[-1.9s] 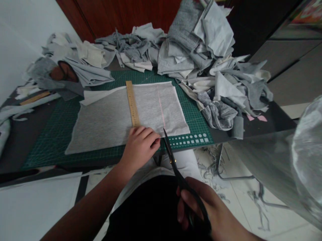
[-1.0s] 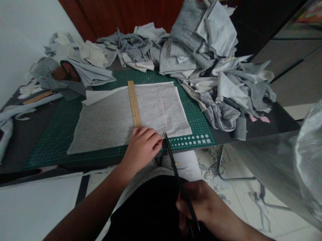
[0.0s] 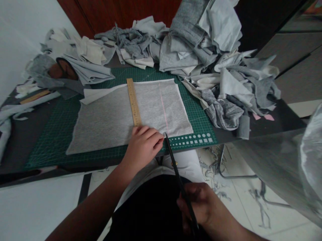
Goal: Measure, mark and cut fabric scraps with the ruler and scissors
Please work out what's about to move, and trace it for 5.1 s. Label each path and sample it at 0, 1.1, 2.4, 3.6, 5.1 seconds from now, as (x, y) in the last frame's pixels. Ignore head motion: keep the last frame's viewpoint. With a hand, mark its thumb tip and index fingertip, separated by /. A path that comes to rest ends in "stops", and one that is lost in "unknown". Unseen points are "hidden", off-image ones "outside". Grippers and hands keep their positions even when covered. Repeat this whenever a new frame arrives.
black scissors: (178, 177) (178, 175) (172, 167) (170, 159) (167, 151)
right hand: (171, 205)/(180, 209) (181, 200)/(180, 213) (169, 183)/(173, 198) (164, 171)/(170, 185) (160, 160)/(165, 169)

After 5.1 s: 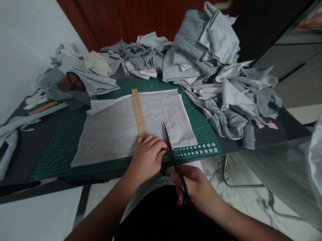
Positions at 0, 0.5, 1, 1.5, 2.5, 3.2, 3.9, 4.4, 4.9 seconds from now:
black scissors: (175, 163) (173, 157) (171, 153) (169, 150) (166, 141) (165, 138) (164, 132) (163, 128) (161, 124)
left hand: (164, 149)/(167, 152) (165, 151)/(167, 153) (165, 151)/(165, 155) (165, 151)/(164, 156) (162, 152)/(163, 157) (161, 153)/(163, 157) (161, 153)/(165, 156) stops
right hand: (168, 173)/(172, 182) (168, 167)/(171, 179) (167, 163)/(171, 175) (162, 161)/(170, 173) (160, 149)/(165, 161) (158, 143)/(166, 157) (158, 138)/(165, 151) (157, 133)/(163, 147) (155, 127)/(161, 142)

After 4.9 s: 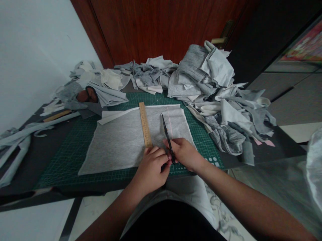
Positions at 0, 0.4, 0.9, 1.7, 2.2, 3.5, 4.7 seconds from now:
black scissors: (168, 136) (167, 135) (167, 130) (165, 129) (165, 126) (163, 116) (181, 117)
light gray rectangular fabric offcut: hidden hidden hidden hidden hidden (181, 143) (199, 132)
left hand: (169, 162)/(170, 166) (169, 162)/(169, 167) (168, 163)/(171, 166) (167, 163)/(171, 167) (167, 164)/(171, 167) (167, 164)/(170, 168) (159, 155)/(157, 151)
right hand: (162, 139)/(167, 153) (163, 140)/(168, 154) (163, 132)/(167, 150) (161, 129)/(163, 144) (161, 127)/(164, 139) (159, 112)/(160, 124) (190, 127)/(191, 125)

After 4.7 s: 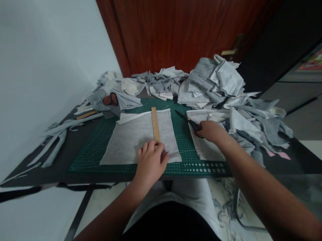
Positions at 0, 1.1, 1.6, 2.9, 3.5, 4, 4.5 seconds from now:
wooden ruler: (156, 127) (102, 143) stops
large light gray fabric piece: (141, 136) (163, 152) (161, 91) (164, 148) (160, 149) (162, 143) (163, 140)
light gray rectangular fabric offcut: (206, 137) (204, 124) stops
left hand: (167, 154)/(165, 151) (140, 175)/(147, 160) (114, 81)/(111, 83) (143, 147)/(142, 139) (124, 146)/(124, 144) (137, 147)/(135, 133) (127, 137)/(119, 129)
right hand: (197, 132)/(199, 130) (191, 170)/(185, 166) (214, 24)/(205, 46) (186, 143)/(187, 135) (204, 146)/(203, 149) (189, 144)/(187, 136) (202, 134)/(200, 132)

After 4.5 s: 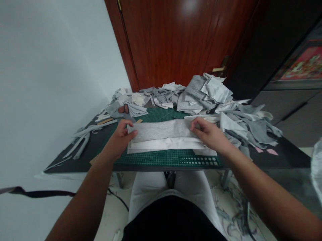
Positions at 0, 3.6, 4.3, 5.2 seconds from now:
large light gray fabric piece: (164, 135) (202, 80) stops
small ragged gray fabric scrap: hidden (99, 92) (163, 122) (156, 143)
left hand: (138, 131)/(133, 126) (102, 94)/(101, 90) (141, 114)/(138, 111) (151, 127)/(157, 116)
right hand: (191, 129)/(190, 128) (191, 70)/(197, 68) (163, 115)/(170, 112) (161, 138)/(156, 125)

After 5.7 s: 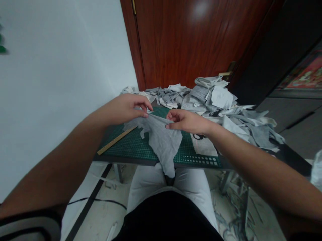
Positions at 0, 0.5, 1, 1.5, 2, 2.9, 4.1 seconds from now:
small ragged gray fabric scrap: (162, 137) (161, 126) (161, 129) (163, 128) (172, 131) (169, 140) (170, 130)
left hand: (147, 116)/(152, 112) (147, 125)/(150, 119) (151, 143)/(155, 137) (155, 137)/(157, 130) (164, 140)/(167, 140) (154, 130)/(150, 129) (148, 125)/(147, 124)
right hand: (167, 127)/(171, 124) (177, 127)/(174, 125) (173, 146)/(174, 138) (173, 146)/(175, 139) (170, 143)/(169, 141) (172, 129)/(179, 129) (179, 122)/(178, 121)

